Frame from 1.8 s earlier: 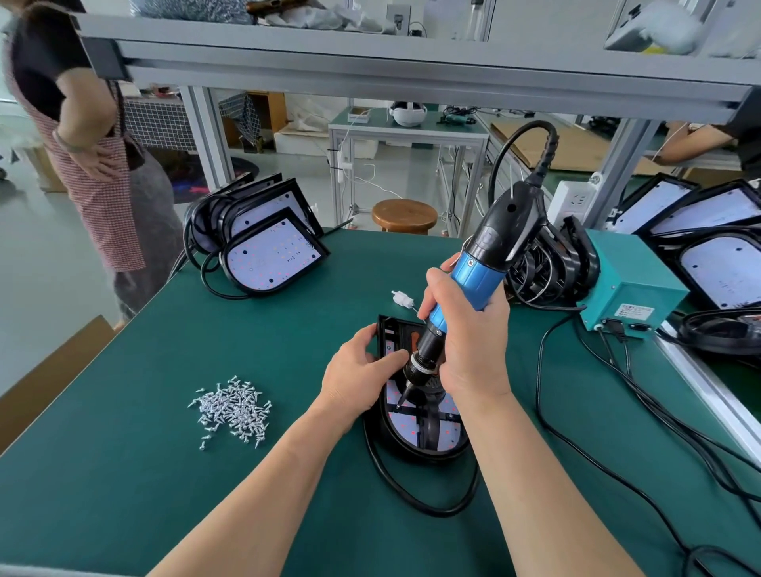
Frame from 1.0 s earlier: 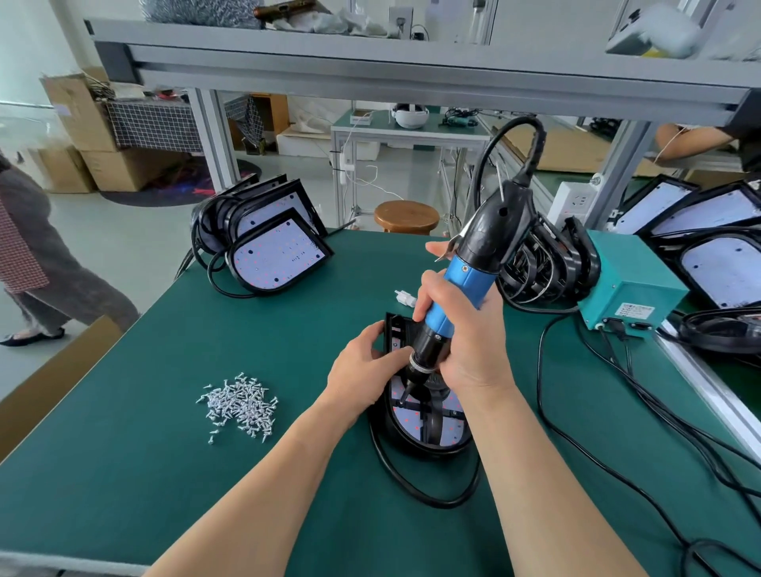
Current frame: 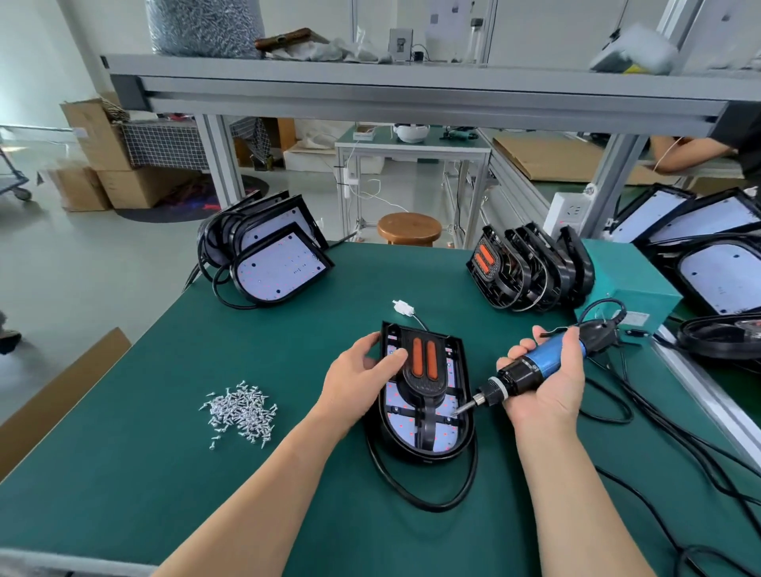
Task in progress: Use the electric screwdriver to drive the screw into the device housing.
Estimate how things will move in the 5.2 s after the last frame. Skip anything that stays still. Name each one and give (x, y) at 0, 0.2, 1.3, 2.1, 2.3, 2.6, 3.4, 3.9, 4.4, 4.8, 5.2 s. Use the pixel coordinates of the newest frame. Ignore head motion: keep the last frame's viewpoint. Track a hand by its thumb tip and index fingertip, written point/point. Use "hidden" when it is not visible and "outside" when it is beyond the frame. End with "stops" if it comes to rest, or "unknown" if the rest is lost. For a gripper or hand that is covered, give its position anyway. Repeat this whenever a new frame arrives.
blue and black electric screwdriver: (541, 360) (544, 361) (537, 359) (551, 363) (551, 363) (548, 362) (545, 362) (543, 360) (542, 353) (532, 295) (488, 246)
small silver screw: hidden hidden hidden (466, 387) (467, 387) (463, 388) (462, 391) (457, 393) (451, 411) (422, 354) (404, 337)
left hand: (405, 349)/(391, 333) (386, 346)/(374, 342) (281, 352)/(279, 356) (453, 389)/(468, 366) (457, 389)/(476, 365) (453, 390)/(471, 364) (452, 393)/(468, 362) (447, 392)/(462, 363) (403, 351)/(379, 347) (411, 370)/(391, 334) (413, 365)/(397, 333)
right hand: (565, 324)/(534, 331) (556, 326)/(534, 335) (548, 323)/(527, 332) (570, 328)/(549, 335) (571, 328)/(549, 335) (566, 327)/(548, 336) (551, 327)/(545, 336) (551, 326)/(541, 337) (547, 317)/(535, 325) (533, 254)/(530, 265) (472, 219)/(479, 228)

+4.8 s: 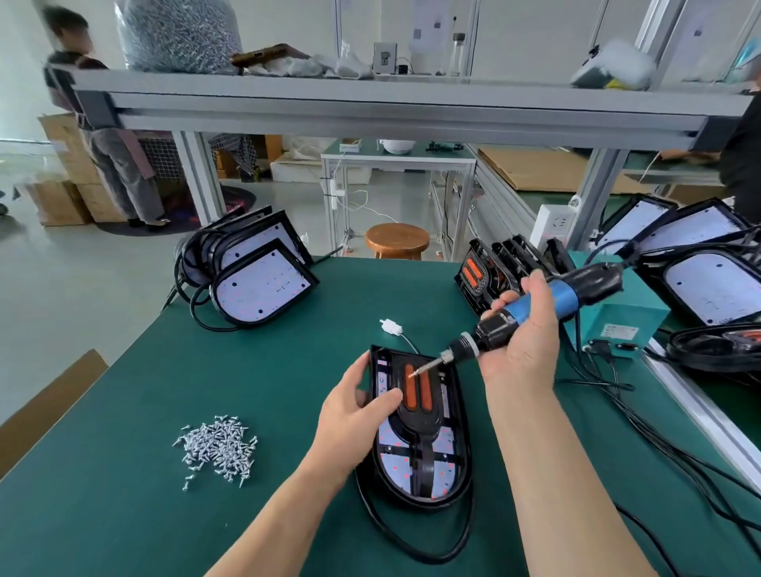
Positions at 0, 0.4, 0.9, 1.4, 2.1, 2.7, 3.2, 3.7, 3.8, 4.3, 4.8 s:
blue and black electric screwdriver: (523, 313) (476, 262) (454, 256) (447, 258) (449, 265) (450, 264) (541, 251) (553, 375) (548, 376) (549, 388) (549, 388)
small silver screw: (411, 375) (393, 357) (385, 360) (385, 362) (383, 362) (389, 361) hidden hidden hidden hidden hidden
left hand: (400, 393)/(379, 354) (403, 388)/(385, 353) (401, 384)/(382, 351) (401, 388)/(384, 352) (400, 388)/(394, 359) (407, 387)/(400, 355) (403, 391)/(401, 356) (404, 390)/(400, 354) (400, 388)/(397, 355) (386, 390)/(391, 357) (388, 392)/(395, 363)
right hand: (523, 271)/(521, 280) (460, 235)/(467, 244) (434, 235)/(445, 241) (421, 240)/(430, 238) (416, 254)/(434, 256) (418, 255)/(427, 237) (514, 222)/(522, 234) (529, 355)/(561, 363) (520, 368)/(555, 370) (475, 373)/(480, 368) (429, 399)/(449, 395)

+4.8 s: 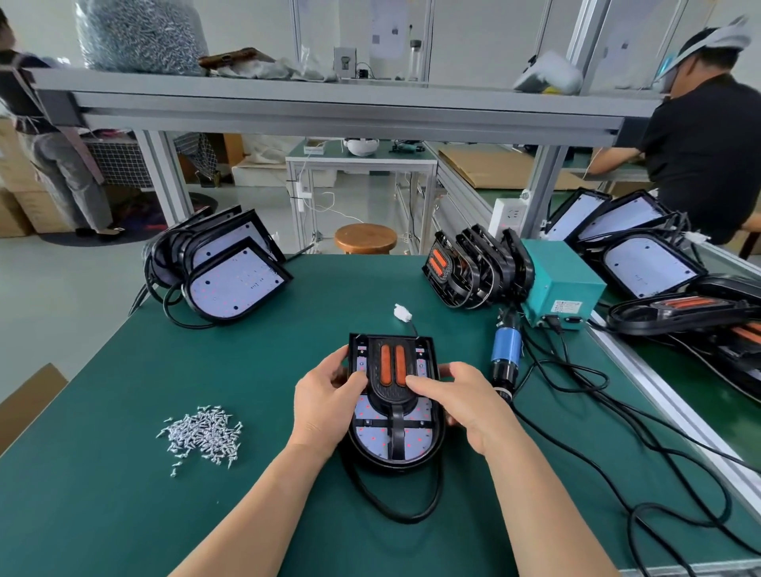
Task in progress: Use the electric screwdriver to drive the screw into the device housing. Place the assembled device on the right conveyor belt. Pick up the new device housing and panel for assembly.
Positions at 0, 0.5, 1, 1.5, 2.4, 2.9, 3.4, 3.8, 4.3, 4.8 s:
assembled lamp with orange strips: (394, 397) (428, 365) (603, 329) outside outside outside outside outside outside hidden
black cover frame with orange strips: (440, 267) (440, 267) (440, 267) (440, 267) (440, 267) (440, 267) (448, 268) (444, 271) (413, 300) (404, 319)
left hand: (368, 370)/(373, 344) (355, 359)/(364, 363) (444, 398)/(429, 358) (455, 387)/(443, 345) (459, 387)/(444, 347) (460, 393)/(445, 351) (462, 397)/(447, 353) (459, 414)/(444, 397) (390, 385)/(380, 325) (310, 343)/(295, 318)
right hand: (406, 376)/(423, 373) (438, 349)/(445, 338) (602, 332)/(609, 323) outside outside/(722, 404) (670, 349)/(664, 348) (472, 268)/(493, 251) (472, 270)/(479, 262) (431, 328)/(435, 323) (414, 331)/(432, 325)

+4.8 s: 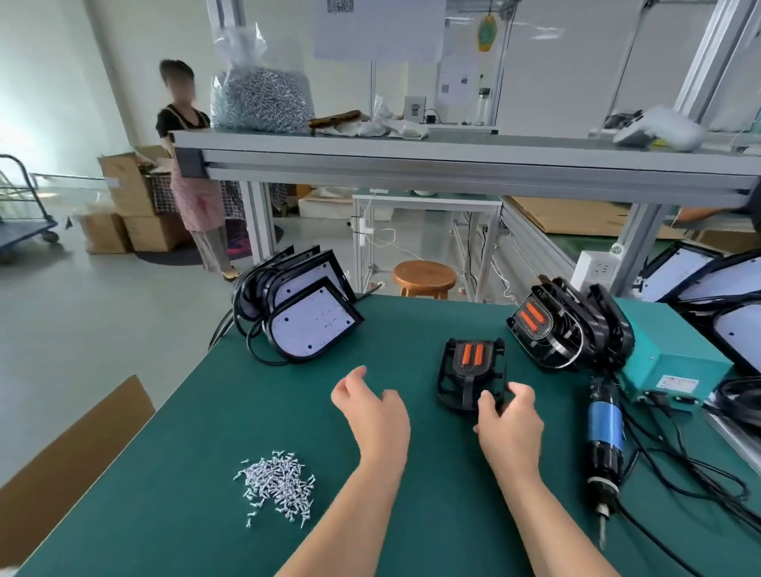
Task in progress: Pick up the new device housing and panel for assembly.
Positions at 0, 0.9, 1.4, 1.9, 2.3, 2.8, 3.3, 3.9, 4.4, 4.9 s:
black cover frame with orange strips: (472, 374) (464, 369) (479, 372) (489, 373) (482, 373) (478, 370) (478, 367) (481, 357) (485, 356) (501, 363)
black housing with white LED panel: (312, 321) (322, 320) (382, 357) (408, 384) (408, 384) (408, 384) (408, 384) (408, 384) (408, 384) (428, 398)
black housing with white LED panel: (303, 289) (303, 289) (330, 338) (404, 360) stops
bunch of black LED panel housings: (270, 283) (270, 283) (270, 283) (270, 283) (270, 283) (297, 280) (322, 293) (330, 328) (324, 334) (329, 336)
left hand: (379, 395)/(365, 367) (308, 354)/(306, 336) (406, 394)/(411, 387) (377, 366)/(361, 349) (276, 303)/(218, 293) (275, 292)/(236, 267) (295, 308)/(274, 300) (330, 335)/(295, 342) (317, 322)/(261, 322) (402, 396)/(390, 395)
right hand: (488, 392)/(507, 387) (484, 388)/(501, 381) (502, 387)/(518, 380) (510, 388)/(525, 382) (504, 389)/(519, 381) (500, 388)/(514, 378) (500, 384)/(512, 376) (503, 392)/(512, 379) (505, 393)/(515, 378) (517, 410)/(526, 396)

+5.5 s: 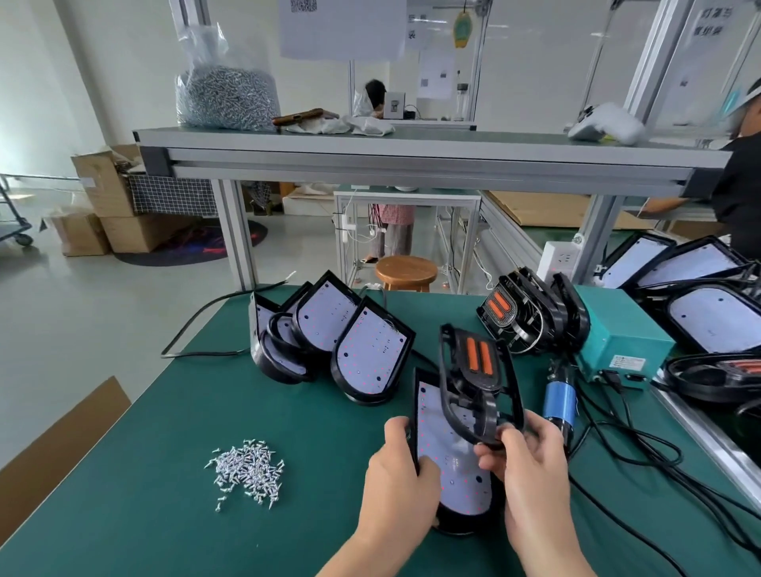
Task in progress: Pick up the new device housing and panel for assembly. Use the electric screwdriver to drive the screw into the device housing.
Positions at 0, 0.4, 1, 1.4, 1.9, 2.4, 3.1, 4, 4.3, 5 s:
blue and black electric screwdriver: (560, 407) (560, 407) (560, 407) (560, 407) (560, 407) (560, 407) (560, 407) (554, 410) (561, 405) (620, 406)
black cover frame with orange strips: (479, 383) (453, 433) (434, 438) (434, 434) (438, 442) (440, 450) (444, 461) stops
black housing with white LED panel: (454, 452) (452, 458) (433, 451) (435, 447) (436, 454) (439, 462) (443, 471) stops
left hand: (416, 457)/(413, 422) (405, 432)/(401, 403) (404, 450)/(388, 394) (406, 445)/(398, 389) (407, 455)/(401, 401) (416, 469)/(396, 410) (281, 444)/(275, 451) (368, 427)/(373, 431) (376, 425)/(389, 410) (430, 427)/(446, 422)
right hand: (504, 427)/(509, 410) (481, 465)/(494, 462) (452, 361)/(464, 369) (473, 365)/(486, 369) (480, 400)/(478, 387) (480, 456)/(472, 413) (491, 453)/(485, 426) (538, 383)/(582, 392) (544, 400)/(575, 408) (618, 360)/(617, 373)

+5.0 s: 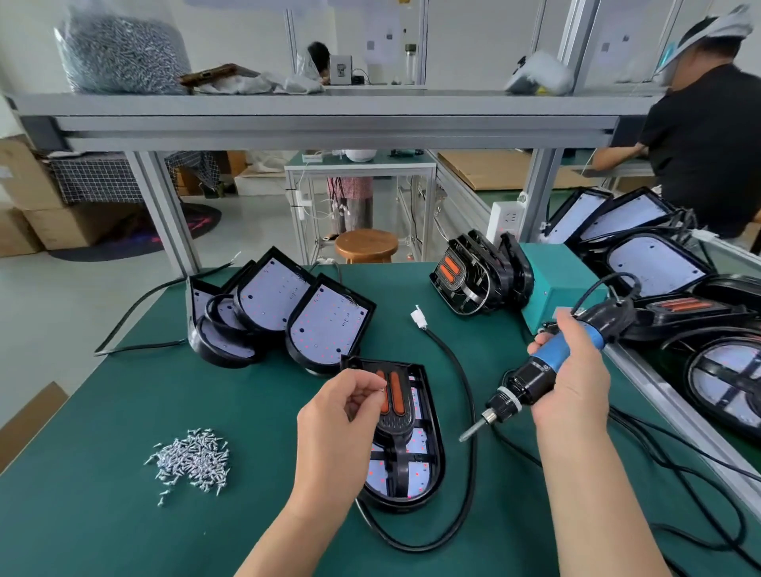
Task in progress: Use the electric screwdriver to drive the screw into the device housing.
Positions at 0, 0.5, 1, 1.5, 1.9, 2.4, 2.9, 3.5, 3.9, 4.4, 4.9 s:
blue and black electric screwdriver: (556, 353) (552, 367) (539, 358) (539, 359) (542, 363) stops
small silver screw: (384, 389) (403, 402) (415, 397) (417, 396) stops
left hand: (376, 394)/(389, 387) (394, 403)/(408, 401) (411, 402)/(417, 398) (410, 398)/(417, 392) (414, 399)/(422, 392) (416, 406)/(425, 399) (420, 403)/(426, 395) (418, 402)/(427, 396) (421, 409)/(422, 402) (417, 402)/(420, 395) (416, 408)/(422, 399)
right hand: (553, 309)/(553, 323) (567, 316)/(562, 337) (557, 308)/(554, 323) (551, 313)/(553, 328) (557, 318)/(558, 332) stops

